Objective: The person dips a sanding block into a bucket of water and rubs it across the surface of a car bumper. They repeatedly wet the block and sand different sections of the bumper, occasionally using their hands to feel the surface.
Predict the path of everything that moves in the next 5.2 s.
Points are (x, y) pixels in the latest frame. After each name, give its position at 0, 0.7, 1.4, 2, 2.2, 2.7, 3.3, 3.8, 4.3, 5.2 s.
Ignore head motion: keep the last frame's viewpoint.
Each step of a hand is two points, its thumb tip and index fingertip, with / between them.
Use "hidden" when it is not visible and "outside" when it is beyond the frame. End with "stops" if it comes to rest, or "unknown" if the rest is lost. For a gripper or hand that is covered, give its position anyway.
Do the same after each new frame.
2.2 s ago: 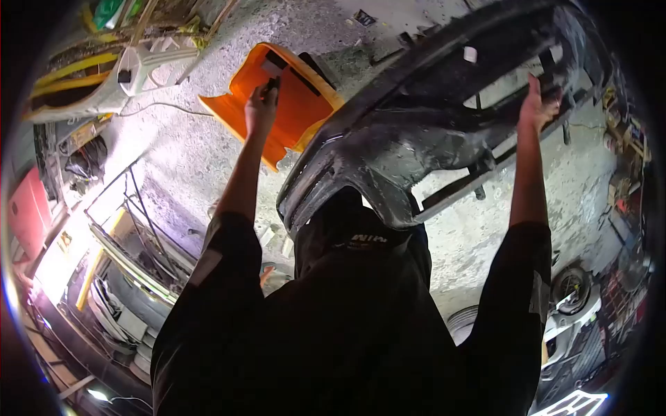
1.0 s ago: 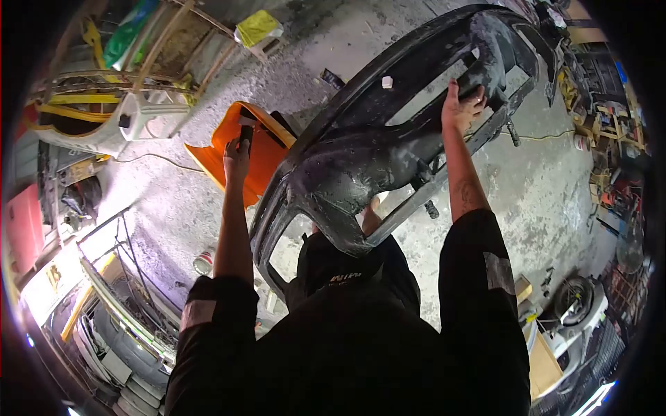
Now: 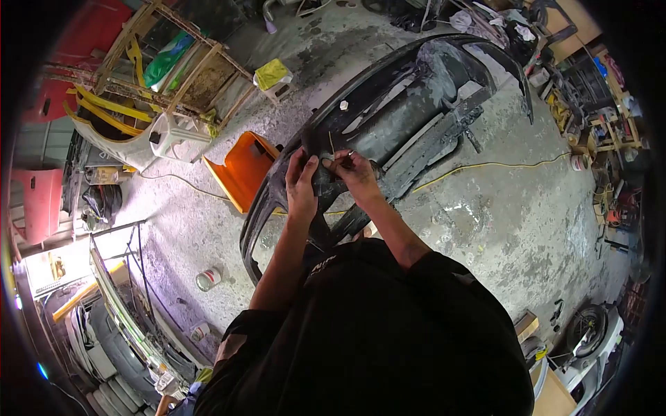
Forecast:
black sandpaper-wrapped sanding block: (323, 166) (315, 222) (459, 185) (440, 178) (422, 177) (394, 148) (390, 156) (388, 168) (378, 165) (378, 158)
left hand: (314, 158)/(312, 146) (295, 219)/(302, 206) (357, 202)/(356, 193) (368, 167)/(380, 171) (403, 160)/(406, 160) (382, 158)/(385, 150) (388, 157)/(382, 143) (381, 164)/(388, 165) (368, 161)/(371, 164) (363, 156)/(370, 156)
right hand: (326, 162)/(333, 158) (321, 227)/(326, 220) (468, 190)/(469, 184) (451, 177)/(448, 171) (429, 171)/(427, 166) (414, 151)/(416, 142) (408, 147)/(408, 143) (403, 152)/(403, 143) (396, 152)/(390, 138) (396, 145)/(387, 131)

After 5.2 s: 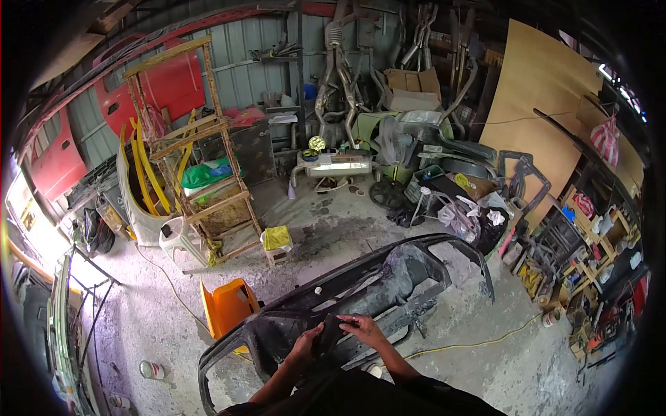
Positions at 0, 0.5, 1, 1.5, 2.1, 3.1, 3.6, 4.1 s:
black sandpaper-wrapped sanding block: (328, 334) (329, 334) (328, 333) (325, 330) (330, 331) (302, 340) (265, 372) (261, 358)
small white soap piece: (317, 290) (317, 290) (317, 290) (317, 290) (317, 290) (317, 290) (317, 291) (317, 307)
left hand: (319, 330)/(324, 332) (319, 325)/(330, 326) (316, 321)/(328, 325) (317, 318)/(329, 320) (321, 326)/(333, 328) (300, 336)/(307, 338) (256, 366)/(264, 365) (254, 352)/(262, 354)
right hand: (341, 327)/(338, 317) (341, 325)/(337, 315) (341, 323)/(336, 313) (339, 322)/(336, 310) (340, 323)/(339, 313) (335, 313)/(334, 304) (315, 293)/(316, 288) (316, 309)/(319, 304)

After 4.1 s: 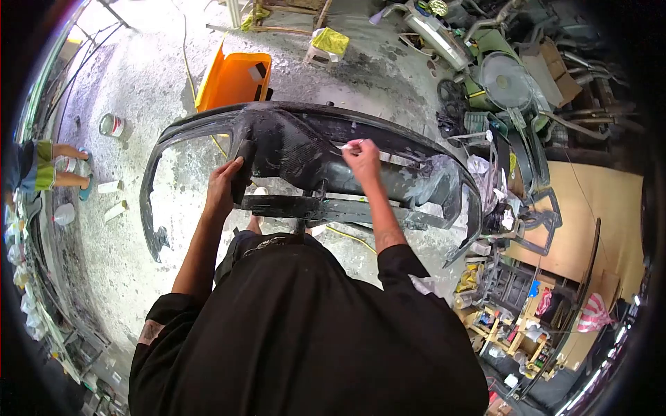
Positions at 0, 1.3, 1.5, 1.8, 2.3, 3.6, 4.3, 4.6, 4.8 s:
black sandpaper-wrapped sanding block: (242, 170) (291, 202) (299, 207) (288, 219) (278, 196) (359, 146) (364, 148) (367, 149) (347, 147)
small white soap piece: (347, 148) (431, 170) (402, 171) (406, 145) stops
left hand: (239, 159)/(247, 164) (289, 194)/(293, 194) (297, 197)/(300, 196) (292, 213)/(292, 214) (281, 201)/(278, 193) (351, 149)/(349, 148) (359, 148)/(358, 149) (357, 151)/(356, 150) (342, 149)/(342, 148)
right hand: (345, 149)/(350, 146) (429, 170)/(431, 170) (405, 171)/(406, 170) (409, 149)/(410, 140) (399, 177)/(419, 168) (405, 163)/(416, 184) (409, 168)/(416, 184) stops

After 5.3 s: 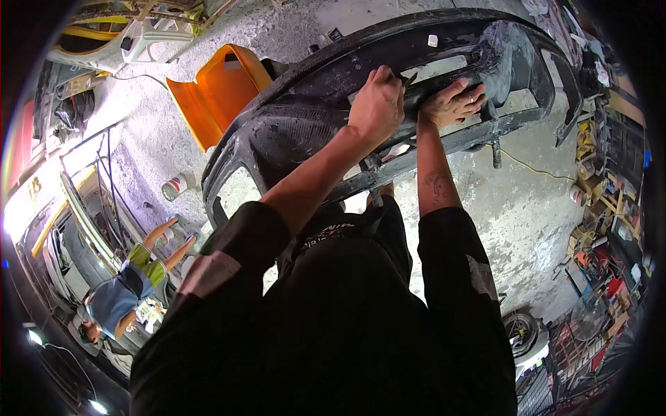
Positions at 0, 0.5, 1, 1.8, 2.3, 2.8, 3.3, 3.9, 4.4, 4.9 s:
black sandpaper-wrapped sanding block: (406, 82) (382, 99) (366, 101) (379, 92) (352, 112) (222, 113) (226, 82) (229, 64) (377, 91) (362, 96)
left hand: (397, 94)/(395, 94) (379, 105)/(380, 102) (366, 105)/(364, 104) (375, 103)/(372, 102) (350, 118)/(347, 122) (220, 121)/(217, 117) (239, 90)/(237, 95) (233, 63)/(234, 66) (373, 102)/(373, 98) (358, 108)/(356, 108)
right hand: (465, 77)/(483, 87) (464, 78)/(482, 87) (462, 77)/(484, 86) (453, 70)/(484, 88) (451, 70)/(483, 87) (451, 70)/(484, 88) (462, 83)/(478, 81) (456, 72)/(482, 82) stops

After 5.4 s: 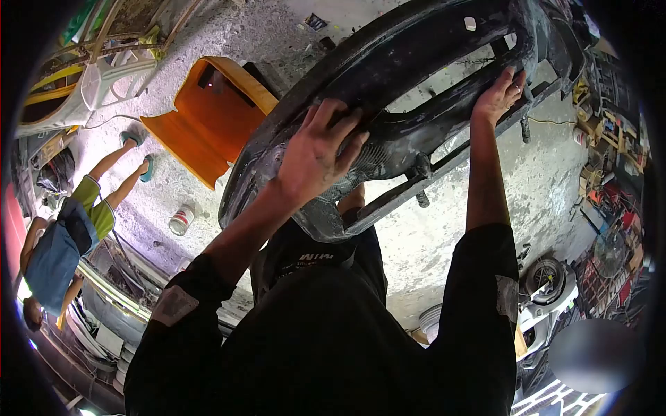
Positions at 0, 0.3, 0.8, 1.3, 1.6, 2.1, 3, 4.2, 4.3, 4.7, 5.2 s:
black sandpaper-wrapped sanding block: (352, 121) (403, 110) (425, 111) (473, 78) (476, 75) (451, 102) (402, 114) (373, 141) (377, 135) (421, 112) (413, 120)
left hand: (359, 133)/(362, 116) (397, 127)/(396, 122) (426, 122)/(418, 125) (467, 87)/(460, 91) (469, 83)/(464, 85) (453, 111)/(446, 112) (394, 127)/(392, 126) (369, 175)/(372, 159) (371, 161)/(373, 144) (414, 136)/(412, 131) (417, 135)/(413, 130)
right hand: (507, 66)/(523, 71) (502, 68)/(521, 69) (500, 74)/(516, 70) (513, 74)/(524, 74) (517, 77)/(525, 75) (516, 72)/(527, 73) (508, 70)/(522, 74) (503, 68)/(520, 69) (510, 70)/(521, 69) stops

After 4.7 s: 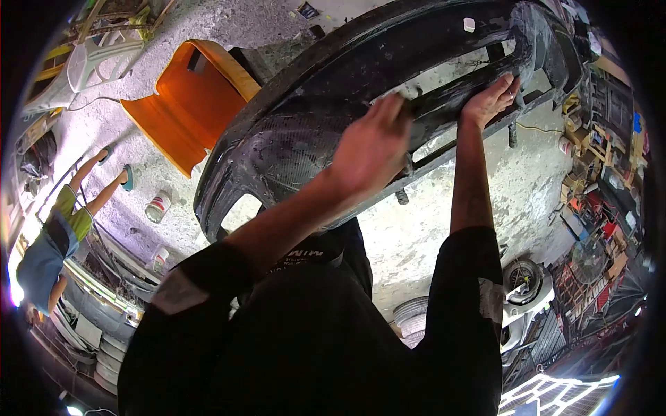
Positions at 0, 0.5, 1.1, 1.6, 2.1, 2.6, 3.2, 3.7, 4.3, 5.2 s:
black sandpaper-wrapped sanding block: (409, 108) (400, 116) (278, 103) (283, 98) (390, 114) (401, 111) (402, 106) (399, 105) (397, 109) hidden
left hand: (400, 132)/(397, 127) (403, 132)/(400, 126) (274, 113)/(271, 108) (276, 111)/(274, 104) (384, 128)/(382, 124) (395, 122)/(388, 125) (394, 112)/(393, 109) (387, 112)/(385, 112) (388, 117)/(386, 117) (438, 91)/(428, 94)
right hand: (508, 76)/(518, 78) (509, 74)/(519, 80) (467, 92)/(470, 80) (408, 141)/(382, 119) (454, 87)/(484, 99) (467, 103)/(481, 95) (467, 103)/(482, 94) (463, 101)/(481, 94) (464, 102)/(481, 95) (459, 101)/(479, 98)

